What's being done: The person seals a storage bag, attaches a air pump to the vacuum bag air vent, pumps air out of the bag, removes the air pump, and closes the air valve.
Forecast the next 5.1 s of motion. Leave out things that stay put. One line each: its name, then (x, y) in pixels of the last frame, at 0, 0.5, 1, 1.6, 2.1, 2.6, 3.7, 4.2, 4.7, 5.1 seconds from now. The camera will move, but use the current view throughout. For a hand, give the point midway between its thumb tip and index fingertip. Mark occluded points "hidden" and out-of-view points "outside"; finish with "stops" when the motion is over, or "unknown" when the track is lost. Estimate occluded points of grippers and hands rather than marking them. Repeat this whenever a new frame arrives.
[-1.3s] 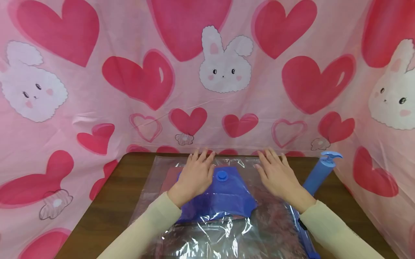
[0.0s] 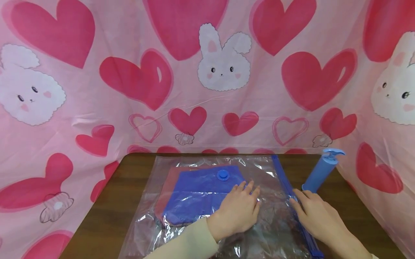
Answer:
left hand: (261, 198) (273, 216) (283, 242) outside outside (302, 255) (294, 242) (290, 248) (301, 252) (304, 245)
right hand: (293, 199) (304, 221) (312, 243) (311, 247) (307, 244) (304, 246) (307, 236) (306, 242) stops

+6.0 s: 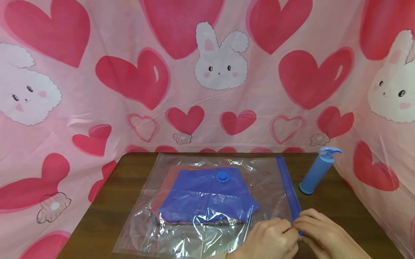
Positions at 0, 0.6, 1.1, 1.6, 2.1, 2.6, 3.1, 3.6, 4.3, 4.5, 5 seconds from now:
small blue zipper slider clip: (300, 233) (298, 226) (297, 227) (297, 225) (296, 223) (295, 221) (295, 221) hidden hidden hidden hidden
left hand: (294, 242) (293, 237) (293, 236) (292, 239) (288, 239) (294, 234) (289, 232) (287, 235) (292, 235) (291, 233) (290, 231)
right hand: (295, 237) (295, 231) (295, 232) (294, 232) (293, 226) (294, 225) stops

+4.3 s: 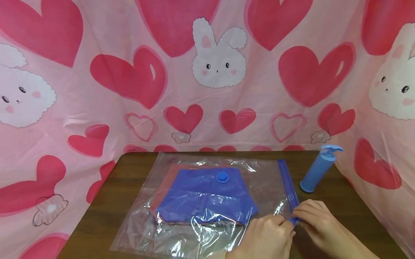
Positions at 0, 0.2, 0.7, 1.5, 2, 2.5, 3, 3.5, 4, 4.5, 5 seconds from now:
right hand: (296, 221) (296, 222) (297, 223) (295, 213) (296, 214) (296, 211) (295, 209) (294, 206) (295, 208) (295, 207) (294, 203)

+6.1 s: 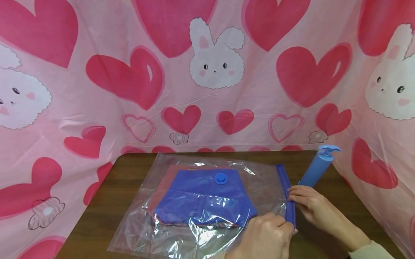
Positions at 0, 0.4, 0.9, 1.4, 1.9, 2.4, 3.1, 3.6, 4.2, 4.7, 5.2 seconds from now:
left hand: (294, 234) (292, 235) (293, 233) (292, 234) (292, 233) (291, 232) (288, 231) (286, 231) (288, 232) (286, 232) (286, 230)
right hand: (294, 203) (293, 201) (293, 201) (292, 201) (291, 195) (288, 195) (289, 191) (288, 189) (287, 188) (287, 186) (286, 184)

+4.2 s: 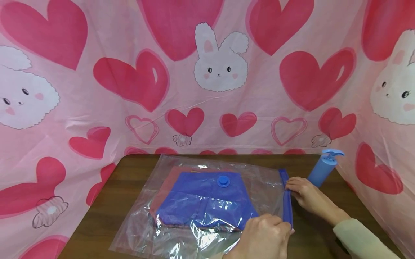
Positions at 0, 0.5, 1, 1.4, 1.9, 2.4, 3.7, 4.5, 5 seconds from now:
left hand: (291, 236) (289, 236) (289, 234) (286, 234) (286, 235) (286, 234) (282, 231) stops
right hand: (290, 192) (289, 190) (289, 188) (288, 188) (287, 188) (287, 186) (283, 182) (281, 180) (281, 179)

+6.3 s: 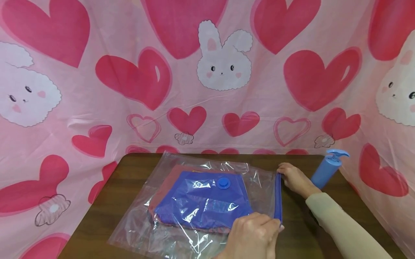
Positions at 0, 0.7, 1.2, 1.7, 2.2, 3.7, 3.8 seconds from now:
left hand: (282, 231) (292, 239) (304, 256) outside (207, 178) (141, 187) (141, 188)
right hand: (283, 176) (288, 179) (296, 200) (294, 207) (297, 215) (296, 211) (296, 210)

